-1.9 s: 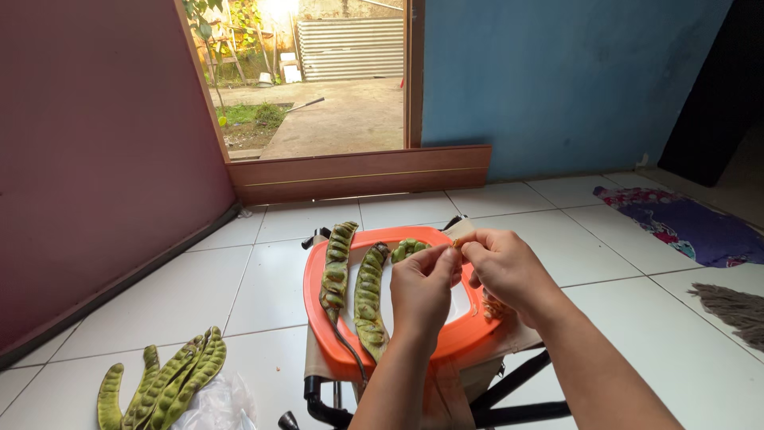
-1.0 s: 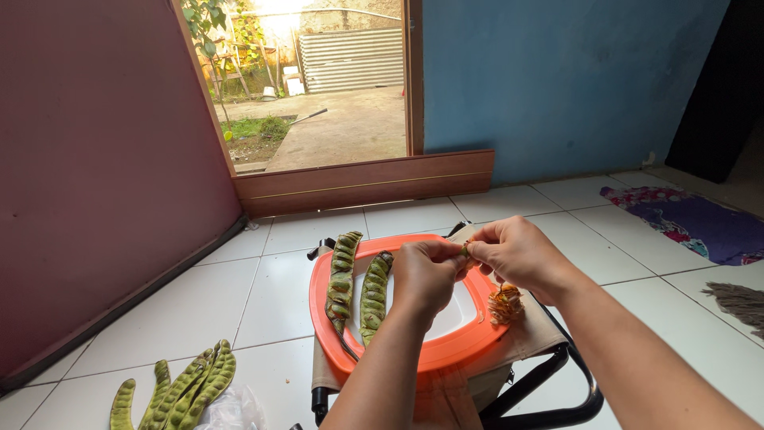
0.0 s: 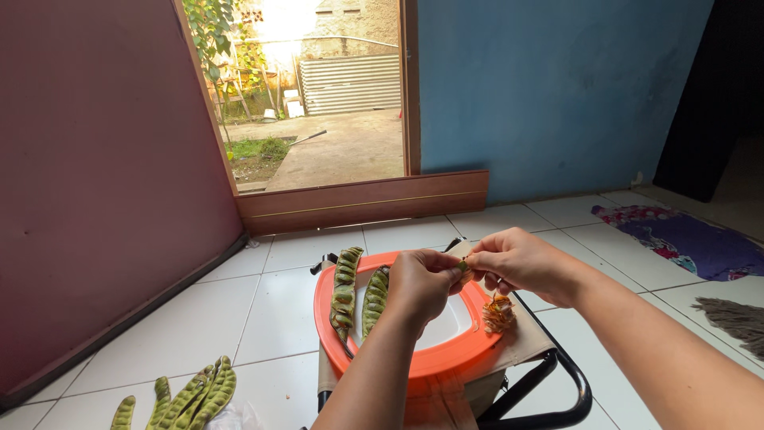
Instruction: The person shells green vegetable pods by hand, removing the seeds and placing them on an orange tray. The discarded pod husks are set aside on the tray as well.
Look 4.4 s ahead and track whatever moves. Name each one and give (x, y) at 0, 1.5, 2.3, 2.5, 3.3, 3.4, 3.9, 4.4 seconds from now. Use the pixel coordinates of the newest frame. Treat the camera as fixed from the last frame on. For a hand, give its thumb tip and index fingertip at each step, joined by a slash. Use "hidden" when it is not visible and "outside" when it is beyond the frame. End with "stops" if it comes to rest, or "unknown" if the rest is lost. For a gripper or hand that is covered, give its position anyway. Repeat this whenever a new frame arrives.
left hand: (462, 269)/(462, 265) (453, 265)/(459, 254) (460, 257)/(460, 261) (456, 254)/(456, 257) (457, 264)/(462, 264) (456, 265)/(462, 265) (461, 266)/(459, 254) (465, 267)/(463, 250)
right hand: (466, 259)/(469, 276) (473, 262)/(470, 267) (472, 262)/(462, 267) (463, 263)/(458, 260) (471, 269)/(463, 273) (468, 269)/(463, 275) (471, 258)/(465, 269) (475, 254)/(475, 272)

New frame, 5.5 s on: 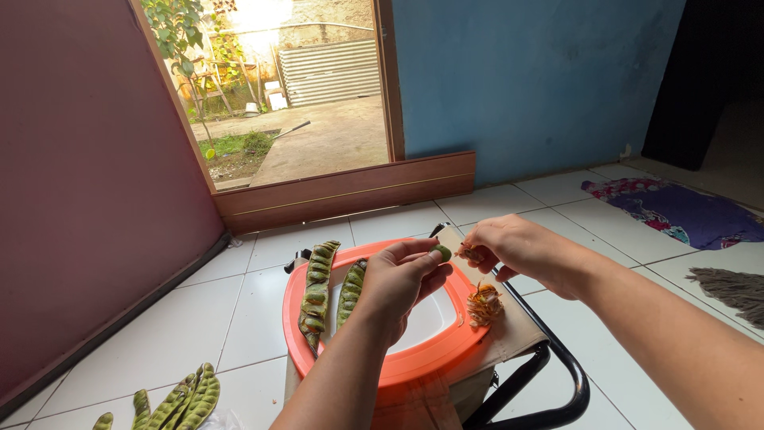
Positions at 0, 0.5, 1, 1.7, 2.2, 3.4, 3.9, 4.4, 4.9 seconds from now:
green petai bean: (442, 253) (447, 249) (440, 255) (435, 267) (416, 269) (382, 251) (386, 252) hidden hidden
orange-brown bean skin: (468, 253) (467, 256) (472, 255) (482, 292) (484, 293) hidden hidden hidden hidden
left hand: (435, 253)/(438, 245) (440, 247)/(444, 241) (432, 252)/(435, 248) (429, 266)/(429, 263) (412, 267)/(412, 265) (379, 249)/(377, 248) (378, 250)/(376, 241) (380, 248)/(376, 245) (355, 252)/(351, 260)
right hand: (463, 235)/(468, 262) (458, 245)/(461, 258) (476, 245)/(470, 262) (486, 293)/(490, 287) (503, 278)/(486, 282) (422, 238)/(417, 237) (415, 241)/(409, 238) (410, 249)/(407, 244) (385, 308)/(391, 292)

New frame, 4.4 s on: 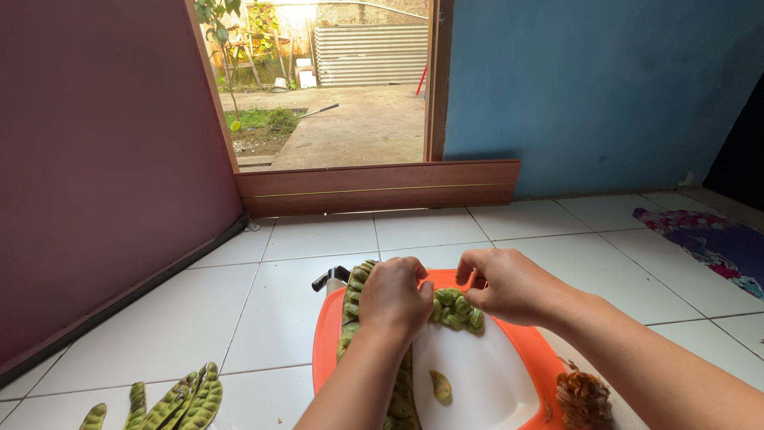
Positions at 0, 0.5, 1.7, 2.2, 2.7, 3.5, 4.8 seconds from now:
yellow-green husk piece: (442, 387) (442, 387) (571, 353) (581, 370) (568, 381) hidden (578, 390)
left hand: (429, 283)/(423, 276) (402, 289)/(395, 297) (533, 335)/(540, 330) (552, 377)/(546, 374) (542, 373)/(541, 370) (350, 361)/(358, 362) (411, 350)/(411, 338)
right hand: (469, 292)/(464, 283) (433, 368)/(441, 346) (568, 342)/(568, 323) (582, 356)/(579, 337) (573, 364)/(562, 344) (431, 380)/(427, 351) (424, 347)/(437, 323)

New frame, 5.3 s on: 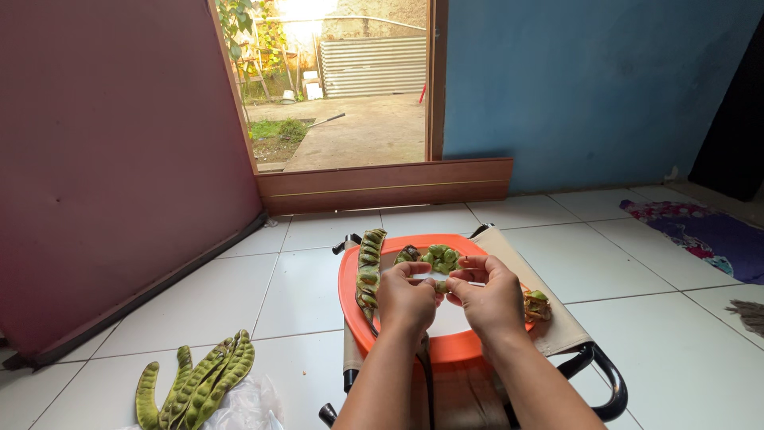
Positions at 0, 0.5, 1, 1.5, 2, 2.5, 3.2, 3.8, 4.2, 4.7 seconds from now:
green petai bean: (442, 287) (434, 280) (437, 285) (439, 277) (442, 280) (440, 277) (439, 272) (438, 268) (441, 268) (445, 271)
left hand: (432, 281)/(429, 271) (427, 277)/(420, 268) (429, 285)/(421, 267) (434, 282)/(426, 253) (430, 281)/(411, 245) (430, 276)/(408, 241) (429, 266)/(415, 245) (427, 264)/(415, 246) (430, 260)/(419, 238) (435, 263)/(429, 239)
right hand: (450, 280)/(458, 265) (439, 280)/(450, 264) (444, 279)/(451, 265) (443, 278)/(443, 268) (449, 274)/(441, 277) (443, 277)/(443, 280) (451, 268)/(441, 269) (453, 264)/(442, 267) (454, 265)/(446, 271) (454, 264)/(450, 273)

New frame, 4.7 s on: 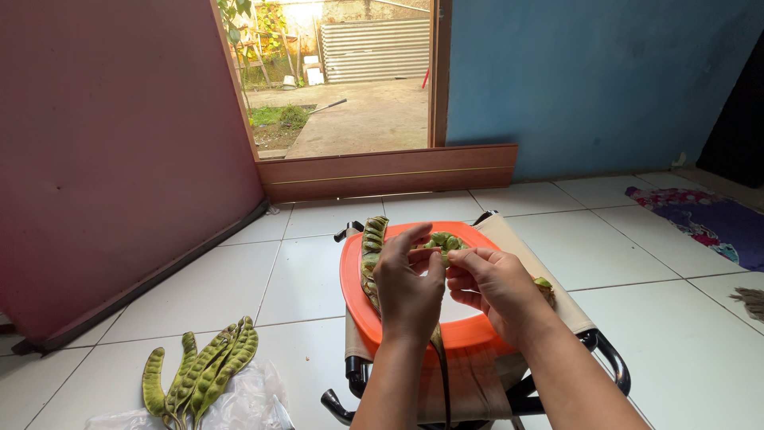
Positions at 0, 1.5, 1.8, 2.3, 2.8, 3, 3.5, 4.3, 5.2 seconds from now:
left hand: (436, 250)/(430, 227) (439, 248)/(437, 241) (447, 257)/(437, 246) (439, 259)/(434, 244) (434, 259)/(442, 247) (444, 259)/(443, 247) (435, 253)/(442, 244) (440, 259)/(443, 238) (442, 254)/(441, 237)

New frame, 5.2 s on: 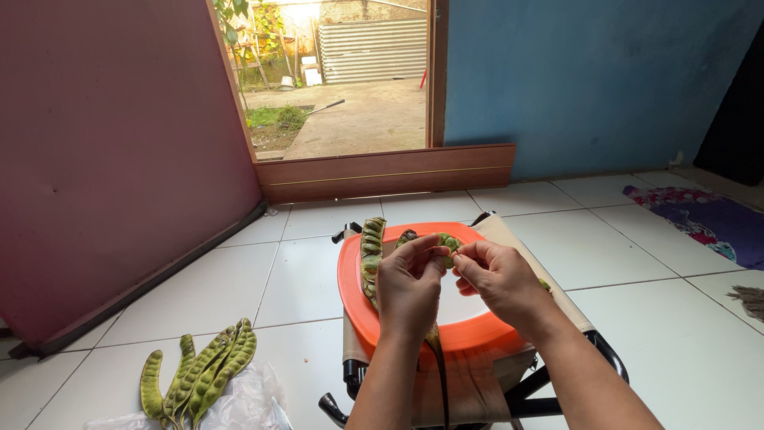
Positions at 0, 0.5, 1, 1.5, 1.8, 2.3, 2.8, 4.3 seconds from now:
green petai bean: (449, 259) (451, 255) (451, 261) (452, 258) (451, 257) (452, 253) (457, 255) (499, 259)
left hand: (440, 253)/(439, 237) (441, 250)/(439, 233) (442, 258)/(446, 239) (443, 256)/(448, 236) (442, 258)/(449, 237) (446, 254)/(436, 221) (452, 251)/(449, 244) (494, 261)/(487, 242)
right hand: (455, 256)/(448, 264) (459, 251)/(447, 262) (461, 256)/(454, 271) (465, 252)/(458, 265) (461, 256)/(455, 264) (462, 251)/(455, 263) (459, 252)/(451, 263) (562, 235)/(538, 251)

